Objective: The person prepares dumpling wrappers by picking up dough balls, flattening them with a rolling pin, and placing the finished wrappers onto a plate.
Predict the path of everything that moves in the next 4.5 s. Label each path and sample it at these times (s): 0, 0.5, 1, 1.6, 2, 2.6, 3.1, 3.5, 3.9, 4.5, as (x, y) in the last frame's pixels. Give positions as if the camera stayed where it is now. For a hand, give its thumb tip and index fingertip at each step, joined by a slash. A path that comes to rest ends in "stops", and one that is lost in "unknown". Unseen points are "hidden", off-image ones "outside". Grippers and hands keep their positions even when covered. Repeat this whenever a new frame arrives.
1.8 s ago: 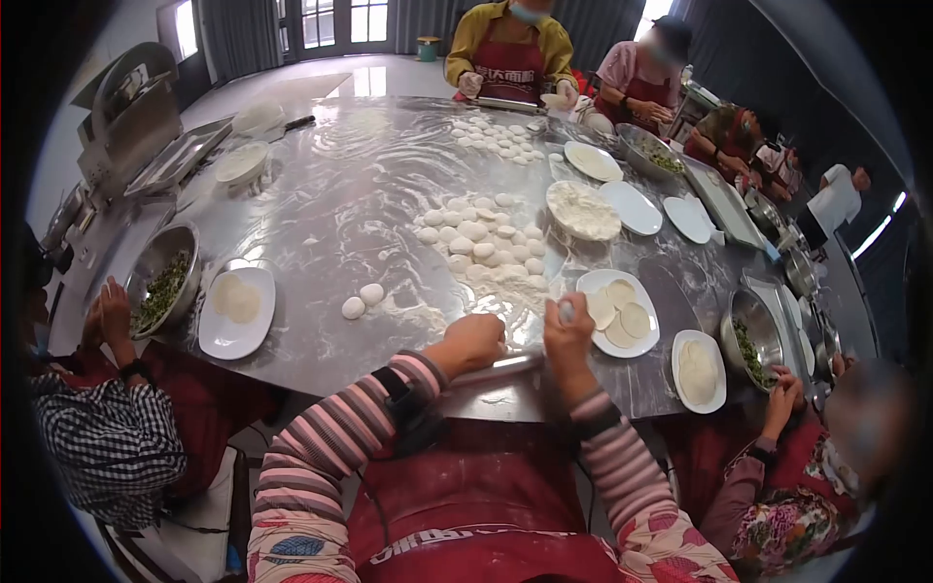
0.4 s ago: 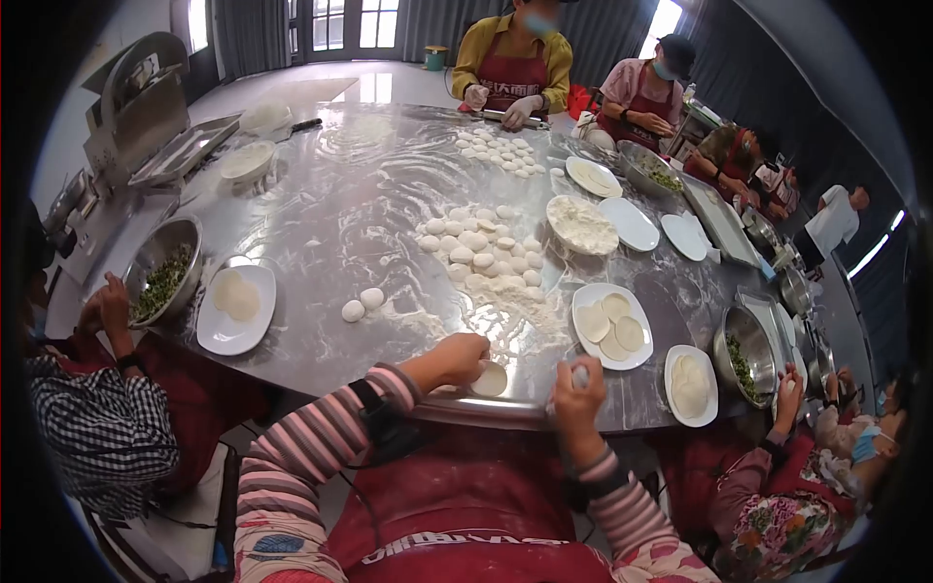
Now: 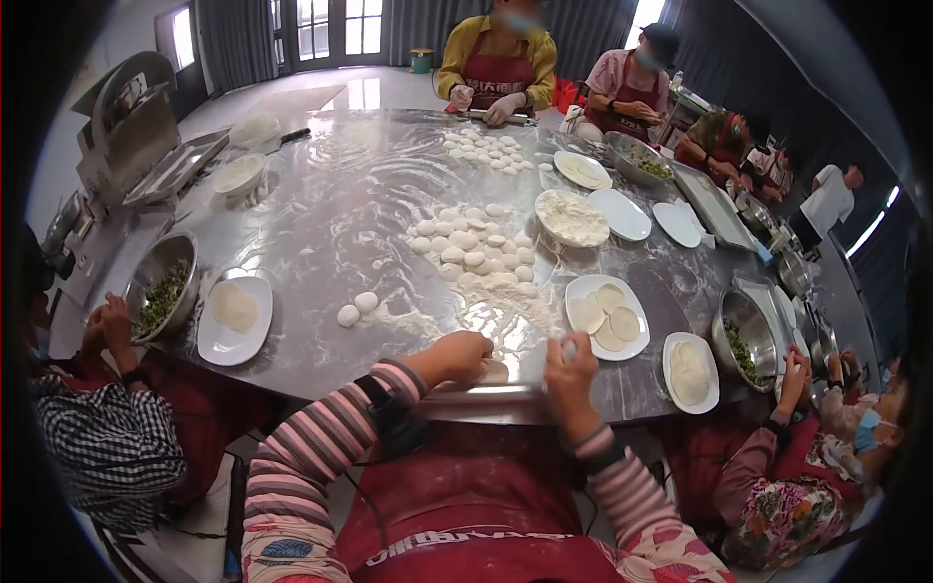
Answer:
steel rolling pin with handle: (488, 394) (487, 407) (488, 409) (500, 410) (519, 405) (471, 408) (479, 381) (484, 385) (485, 394) (484, 376)
dough piece 1: (491, 372) (487, 373) (489, 373) (503, 367) (612, 321) stops
dough piece 2: (348, 315) (348, 315) (348, 315) (348, 315) (348, 315) (356, 315) (405, 339) (448, 358) (488, 374) (493, 357)
left hand: (485, 365)/(481, 361) (483, 361)/(479, 358) (482, 356)/(481, 353) (511, 354)/(508, 351) (571, 298)/(563, 295) (363, 315)/(348, 314) (481, 357)/(477, 354) (481, 363)/(476, 361) (480, 357)/(480, 356) (486, 354)/(486, 350)
right hand: (554, 341)/(563, 343) (552, 360)/(565, 361) (554, 367)/(565, 367) (556, 376)/(572, 376) (560, 368)/(574, 367) (554, 369)/(566, 372) (545, 316)/(557, 319) (547, 325)/(557, 325) (548, 339)/(560, 341) (542, 312)/(552, 312)

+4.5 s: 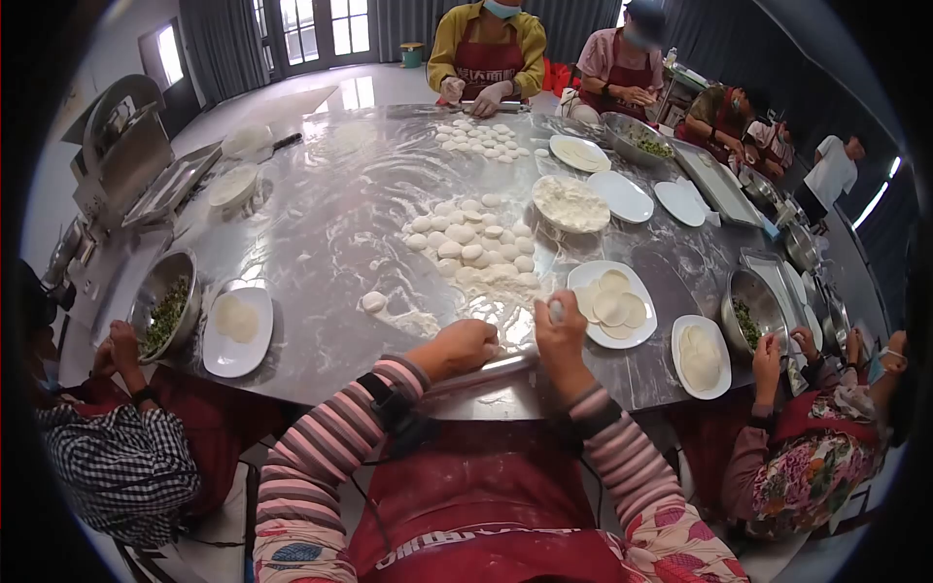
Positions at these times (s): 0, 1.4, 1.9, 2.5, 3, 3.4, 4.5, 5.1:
steel rolling pin with handle: (485, 373) (490, 384) (492, 387) (500, 409) (482, 413) (482, 400) (488, 403) (493, 369)
dough piece 2: (496, 351) (499, 362) (495, 361) (597, 297) stops
dough piece 3: (373, 302) (373, 302) (373, 302) (373, 302) (370, 315) (482, 359) (493, 374) hidden
left hand: (487, 350)/(487, 345) (489, 352)/(490, 349) (488, 363)/(484, 357) (470, 269)/(469, 259) (372, 316)/(363, 306) (480, 352)/(478, 343) (483, 362)/(480, 356) (498, 352)/(492, 348)
right hand: (541, 304)/(551, 304) (550, 321)/(563, 323) (551, 327)/(562, 327) (561, 367)/(577, 364) (558, 364)/(573, 365) (556, 359)/(564, 361) (550, 346)/(562, 346) (544, 307)/(553, 308)

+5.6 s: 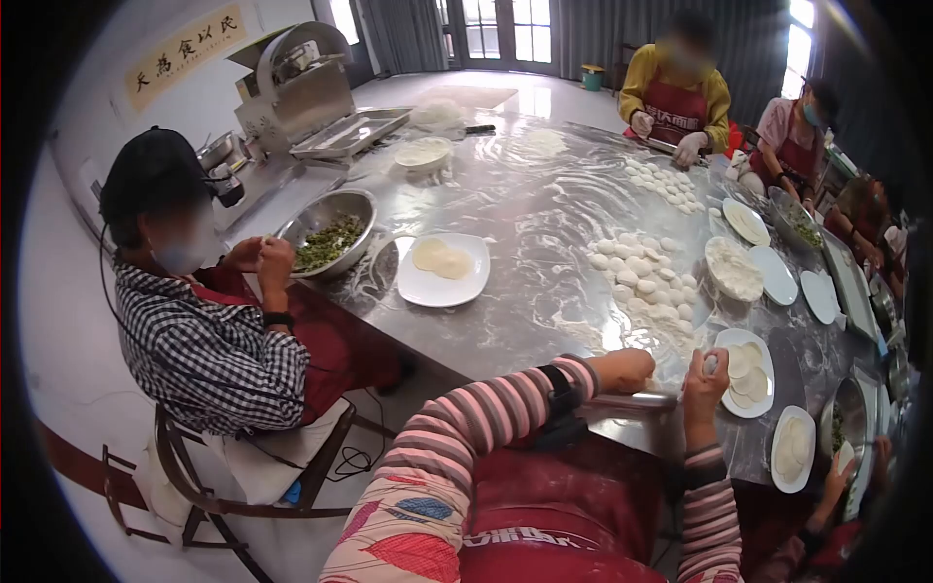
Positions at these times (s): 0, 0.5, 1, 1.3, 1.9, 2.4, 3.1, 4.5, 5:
steel rolling pin with handle: (634, 402) (634, 406) (627, 413) (633, 399) (629, 396) (639, 426) (626, 431) (619, 424) (620, 424)
dough piece 3: hidden (643, 390) (641, 395) (645, 385) (637, 380) (731, 367) (746, 375) stops
left hand: (644, 383)/(644, 380) (642, 384)/(638, 382) (640, 382)/(639, 377) (638, 385)/(637, 381) (633, 377)/(630, 375) (733, 337)/(731, 332) (678, 331)/(681, 325) (626, 382)/(626, 380) (628, 388)/(627, 384)
right hand: (696, 356)/(703, 360) (700, 369)/(710, 373) (698, 380)/(707, 384) (697, 356)/(706, 357) (696, 347)/(707, 350) (690, 415)/(703, 417) (695, 414)/(701, 419) (691, 397)/(704, 397) (693, 397)/(704, 400)

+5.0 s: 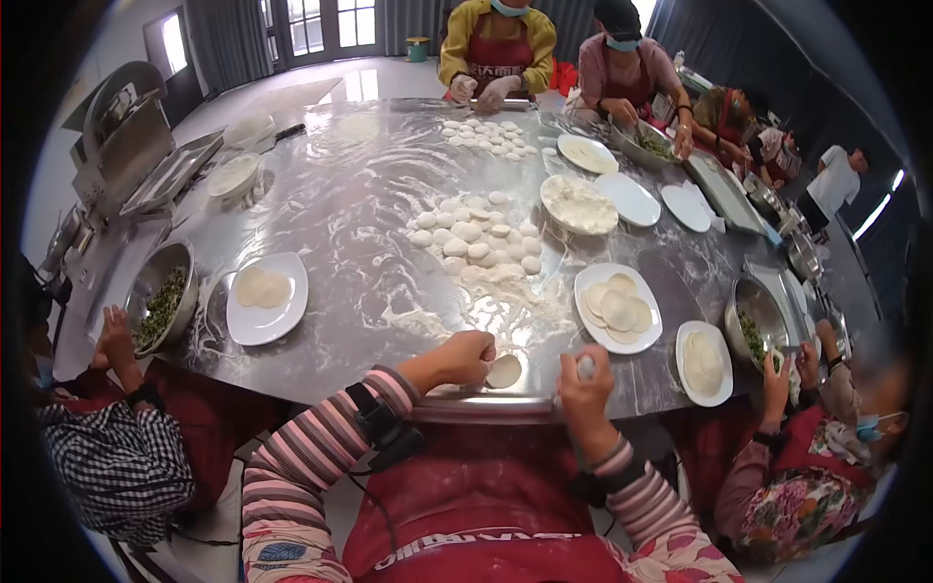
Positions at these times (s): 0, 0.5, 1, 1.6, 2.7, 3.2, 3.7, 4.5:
steel rolling pin with handle: (490, 408) (495, 388) (499, 380) (498, 377) (502, 403) (495, 397) (500, 411) (491, 382)
dough piece 4: (503, 370) (504, 368) (511, 360) (515, 356) (628, 326) stops
bunch of small dough balls: (507, 245) (507, 245) (507, 245) (507, 245) (507, 245) (493, 286) (478, 298) (473, 299)
left hand: (486, 366)/(485, 362) (492, 368)/(493, 365) (500, 357)/(498, 354) (511, 349)/(509, 345) (581, 271)/(575, 258) (524, 282)/(531, 270) (521, 333)/(514, 320) (491, 362)/(487, 358)
right hand: (562, 356)/(576, 357) (559, 330)/(571, 333) (553, 313)/(565, 313) (553, 311)/(566, 311) (560, 378)/(575, 377) (565, 363)/(581, 363) (570, 364)/(585, 371) (554, 320)/(566, 322)

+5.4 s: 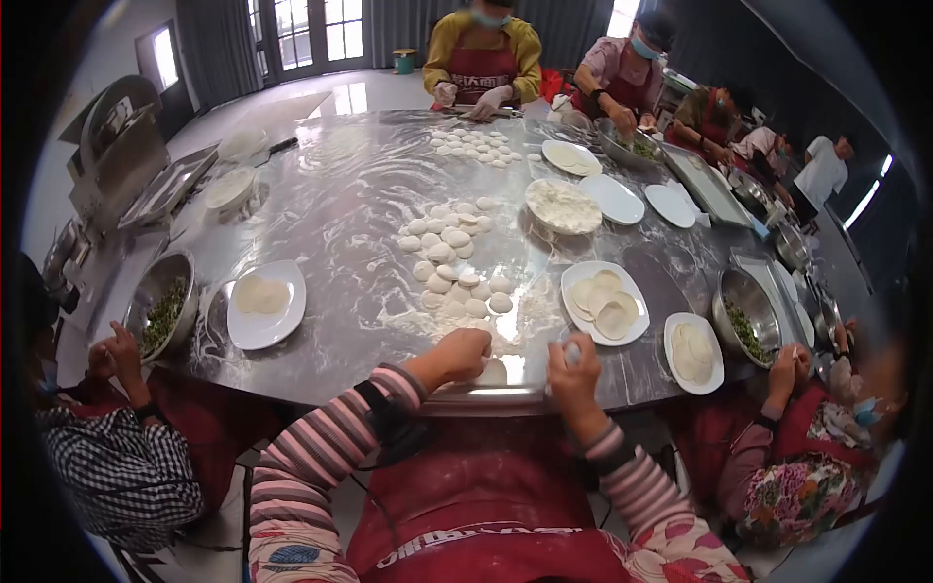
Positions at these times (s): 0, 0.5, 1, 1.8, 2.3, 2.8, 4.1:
steel rolling pin with handle: (484, 399) (485, 404) (485, 396) (487, 402) (495, 400) (506, 400) (488, 374)
dough piece 5: (491, 373) (494, 373) (498, 371) (494, 374) (496, 376) (614, 320) (614, 320)
left hand: (484, 361)/(483, 358) (485, 361)/(479, 359) (481, 369)/(482, 364) (487, 364)/(487, 359) (499, 362)/(494, 359) (510, 300)/(515, 289) (495, 356)/(494, 354)
right hand: (552, 339)/(562, 341) (553, 353)/(565, 354) (553, 346)/(564, 346) (553, 357)/(564, 357) (551, 353)/(565, 354) (558, 369)/(573, 366) (543, 315)/(553, 314)

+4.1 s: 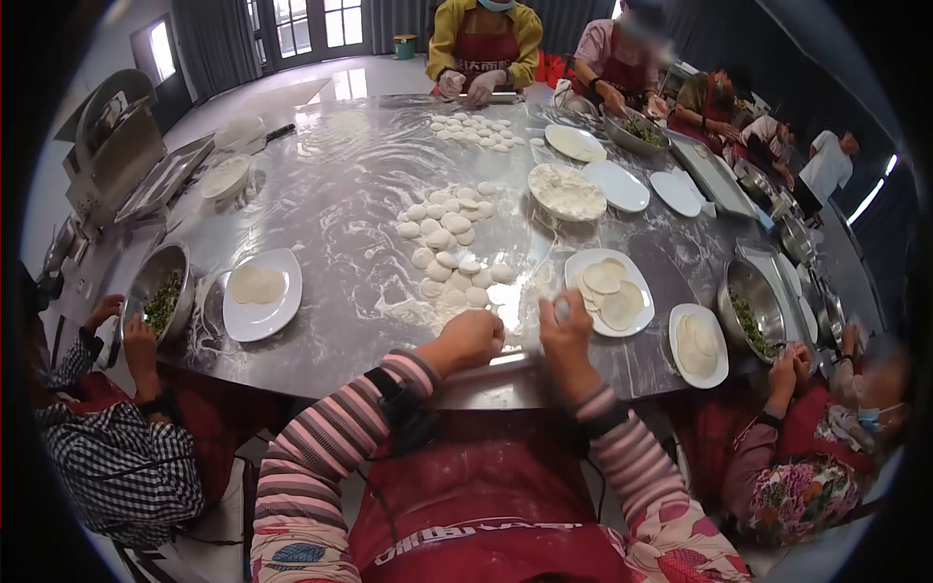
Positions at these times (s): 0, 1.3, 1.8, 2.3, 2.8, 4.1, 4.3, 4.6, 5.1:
steel rolling pin with handle: (488, 366) (487, 391) (492, 373) (492, 365) (488, 368) (495, 398) (489, 367) (487, 382) (489, 366)
dough piece 6: hidden (497, 366) (503, 353) (507, 347) (498, 351) (623, 297) stops
dough piece 7: (501, 273) (501, 273) (501, 273) (501, 273) (501, 273) (494, 364) (493, 360) (491, 353) (497, 349)
left hand: (496, 347)/(495, 345) (486, 355)/(487, 351) (495, 353)/(496, 349) (506, 344)/(502, 341) (496, 347)/(492, 344) (498, 357)/(495, 348) (493, 351)/(490, 346) (483, 362)/(479, 357) (493, 346)/(492, 344)
right hand: (547, 305)/(556, 303) (556, 342)/(561, 346) (551, 311)/(563, 310) (545, 301)/(558, 301) (548, 302)/(561, 304) (558, 359)/(574, 361) (543, 304)/(557, 306) (554, 323)/(564, 326) (550, 306)/(556, 307)

